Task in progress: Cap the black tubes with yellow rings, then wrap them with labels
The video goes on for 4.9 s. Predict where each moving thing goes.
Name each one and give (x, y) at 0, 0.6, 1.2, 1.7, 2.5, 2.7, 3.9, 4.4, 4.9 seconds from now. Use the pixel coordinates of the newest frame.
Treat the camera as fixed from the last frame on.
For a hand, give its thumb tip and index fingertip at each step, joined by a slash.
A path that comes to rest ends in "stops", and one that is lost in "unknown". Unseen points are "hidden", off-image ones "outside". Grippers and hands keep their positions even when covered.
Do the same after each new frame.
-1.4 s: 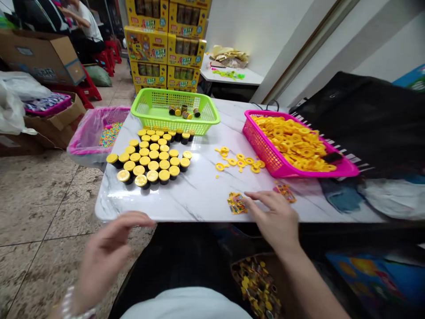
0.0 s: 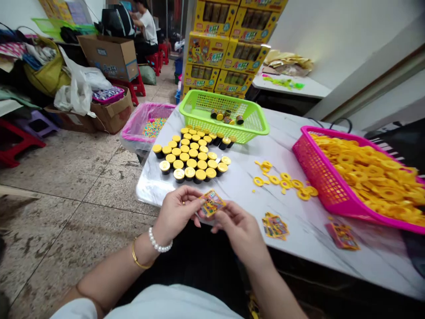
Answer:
yellow printed sleeve label: (211, 205) (200, 212) (199, 202) (196, 203) (189, 199) (194, 204) (195, 195) (226, 154) (239, 172)
black tube with yellow cap: (211, 175) (211, 175) (211, 175) (211, 175) (211, 175) (212, 177) (229, 201) (249, 158) (257, 170)
left hand: (210, 199)/(203, 199) (192, 200)/(190, 194) (186, 208)/(188, 207) (187, 209)/(188, 204) (188, 198)/(183, 201) (191, 201)/(188, 202) (193, 193)/(186, 199) (231, 141)/(221, 150) (261, 169)/(252, 159)
right hand: (219, 203)/(213, 205) (199, 210)/(200, 219) (198, 207)/(196, 214) (196, 208)/(193, 215) (206, 178)/(209, 180) (208, 178)/(211, 171) (226, 202)/(229, 195) (243, 165)/(264, 153) (264, 171)/(265, 160)

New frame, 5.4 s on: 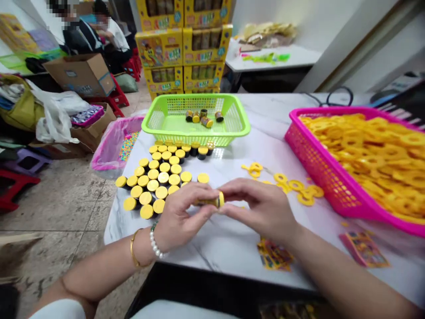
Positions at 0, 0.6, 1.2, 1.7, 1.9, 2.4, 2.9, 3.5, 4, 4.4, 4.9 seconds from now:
yellow printed sleeve label: (209, 201) (220, 209) (229, 205) (230, 179) (226, 122) (216, 127) stops
black tube with yellow cap: (213, 200) (221, 211) (227, 207) (231, 180) (226, 122) (216, 127) stops
yellow printed sleeve label: hidden hidden hidden hidden hidden hidden hidden hidden hidden (172, 290) (151, 275)
loose pile of yellow labels: (274, 254) (274, 254) (274, 254) (274, 254) (274, 254) (274, 254) (269, 253) (241, 219) (239, 225) stops
left hand: (216, 209)/(215, 197) (216, 201)/(213, 202) (209, 197)/(209, 210) (213, 200)/(217, 190) (234, 233)/(228, 207) (231, 241)/(230, 237) (236, 243)/(234, 233) (228, 234)/(230, 226) (205, 255)/(202, 242) (175, 279)/(180, 273) (134, 288)/(140, 284)
right hand: (217, 208)/(216, 196) (227, 215)/(225, 209) (219, 216)/(217, 213) (228, 181)/(226, 175) (237, 140)/(239, 121) (272, 253)/(269, 238) (272, 253)/(280, 253) (240, 223)/(248, 207) (248, 224)/(247, 229) (175, 285)/(181, 259) (153, 264)/(161, 271)

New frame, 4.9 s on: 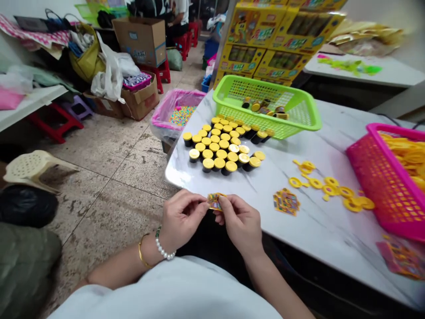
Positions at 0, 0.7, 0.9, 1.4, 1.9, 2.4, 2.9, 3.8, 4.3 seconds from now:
yellow printed sleeve label: (215, 202) (202, 195) (200, 191) (206, 189) (206, 190) (205, 195) (210, 198) (220, 203) (222, 204)
black tube with yellow cap: (230, 167) (230, 167) (229, 175) (225, 192) (220, 195) (215, 198) (215, 199) (222, 204) (223, 206)
left hand: (207, 203)/(207, 204) (203, 190)/(200, 196) (201, 188)/(200, 191) (206, 187)/(205, 189) (204, 186)/(203, 190) (202, 190)/(199, 190) (224, 205)/(222, 194) (222, 188)/(216, 203) (223, 186)/(222, 205)
right hand: (219, 196)/(216, 206) (227, 169)/(236, 177) (230, 175)/(239, 171) (233, 193)/(226, 185) (228, 201)/(224, 189) (221, 207)/(218, 192) (227, 210)/(226, 192) (226, 206)/(226, 199) (229, 211)/(227, 206)

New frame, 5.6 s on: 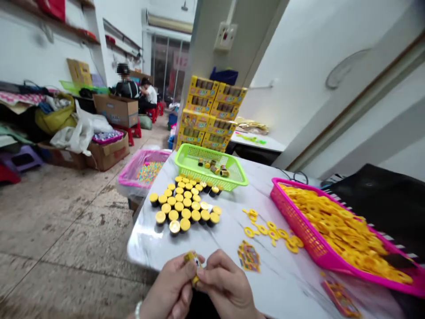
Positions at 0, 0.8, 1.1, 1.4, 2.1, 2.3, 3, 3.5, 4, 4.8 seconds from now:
yellow printed sleeve label: hidden hidden hidden (212, 257) (188, 288) (188, 294) (189, 276) (186, 269) (183, 272) (188, 268)
left hand: (196, 256)/(201, 270) (197, 282)/(193, 286) (215, 276)/(209, 279) (214, 275)/(206, 262) (182, 284)/(181, 300) (178, 287)/(173, 301) (178, 275)/(183, 281) (182, 277)/(182, 276) (182, 268)/(180, 273) (186, 264)/(179, 272)
right hand: (202, 281)/(198, 287) (251, 250)/(249, 251) (254, 248)/(253, 253) (220, 265)/(220, 264) (184, 290)/(187, 286) (189, 285)/(184, 265) (193, 263)/(192, 287) (187, 273)/(186, 283) (209, 225)/(217, 227) (212, 220)/(220, 218)

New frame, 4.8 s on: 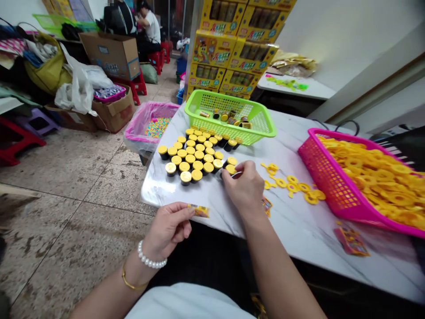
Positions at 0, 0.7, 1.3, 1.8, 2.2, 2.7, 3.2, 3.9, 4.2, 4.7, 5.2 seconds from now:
yellow printed sleeve label: (200, 211) (192, 205) (194, 209) (194, 207) (197, 202) (204, 212) hidden hidden hidden hidden hidden
black tube with yellow cap: (229, 171) (208, 205) (200, 211) (198, 208) (199, 204) (205, 214) hidden hidden hidden hidden hidden
yellow printed sleeve label: hidden hidden hidden hidden hidden hidden hidden hidden (240, 202) (202, 222) (201, 228)
left hand: (198, 208)/(191, 213) (190, 199)/(187, 204) (193, 213)/(187, 192) (205, 216)/(204, 205) (202, 203)/(198, 204) (205, 193)/(206, 214) (206, 198)/(207, 199) (220, 212)/(215, 216) (228, 217)/(220, 214) (195, 217)/(187, 209) (195, 224)/(187, 222)
right hand: (226, 171)/(237, 169) (208, 203)/(209, 198) (204, 219)/(204, 203) (205, 218)/(204, 207) (206, 216)/(207, 203) (212, 219)/(211, 211) (262, 158)/(260, 157) (266, 200)/(267, 205) (244, 207)/(242, 208) (204, 219)/(207, 232) (205, 224)/(205, 234)

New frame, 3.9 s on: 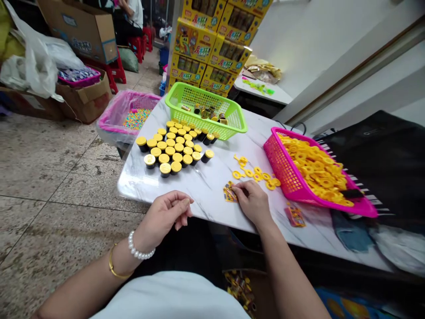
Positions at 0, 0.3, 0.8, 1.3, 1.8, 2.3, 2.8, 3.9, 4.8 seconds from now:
yellow printed sleeve label: hidden (213, 190) (178, 211) (178, 216) (172, 211) (170, 210) (168, 212) (182, 202) (175, 215)
black tube with yellow cap: (207, 156) (207, 156) (207, 156) (207, 156) (207, 156) (207, 156) (207, 156) (197, 200) (181, 215)
left hand: (195, 199)/(191, 204) (202, 203)/(195, 202) (172, 206)/(165, 199) (172, 212)/(165, 212) (165, 214)/(162, 212) (165, 214)/(162, 214) (167, 211)/(166, 213) (179, 200)/(178, 204) (185, 217)/(186, 204)
right hand: (235, 188)/(236, 193) (216, 194)/(215, 196) (180, 207)/(184, 219) (182, 211)/(182, 222) (177, 208)/(177, 216) (173, 209)/(173, 216) (203, 161)/(206, 157) (195, 203)/(204, 196) (190, 219)/(189, 211)

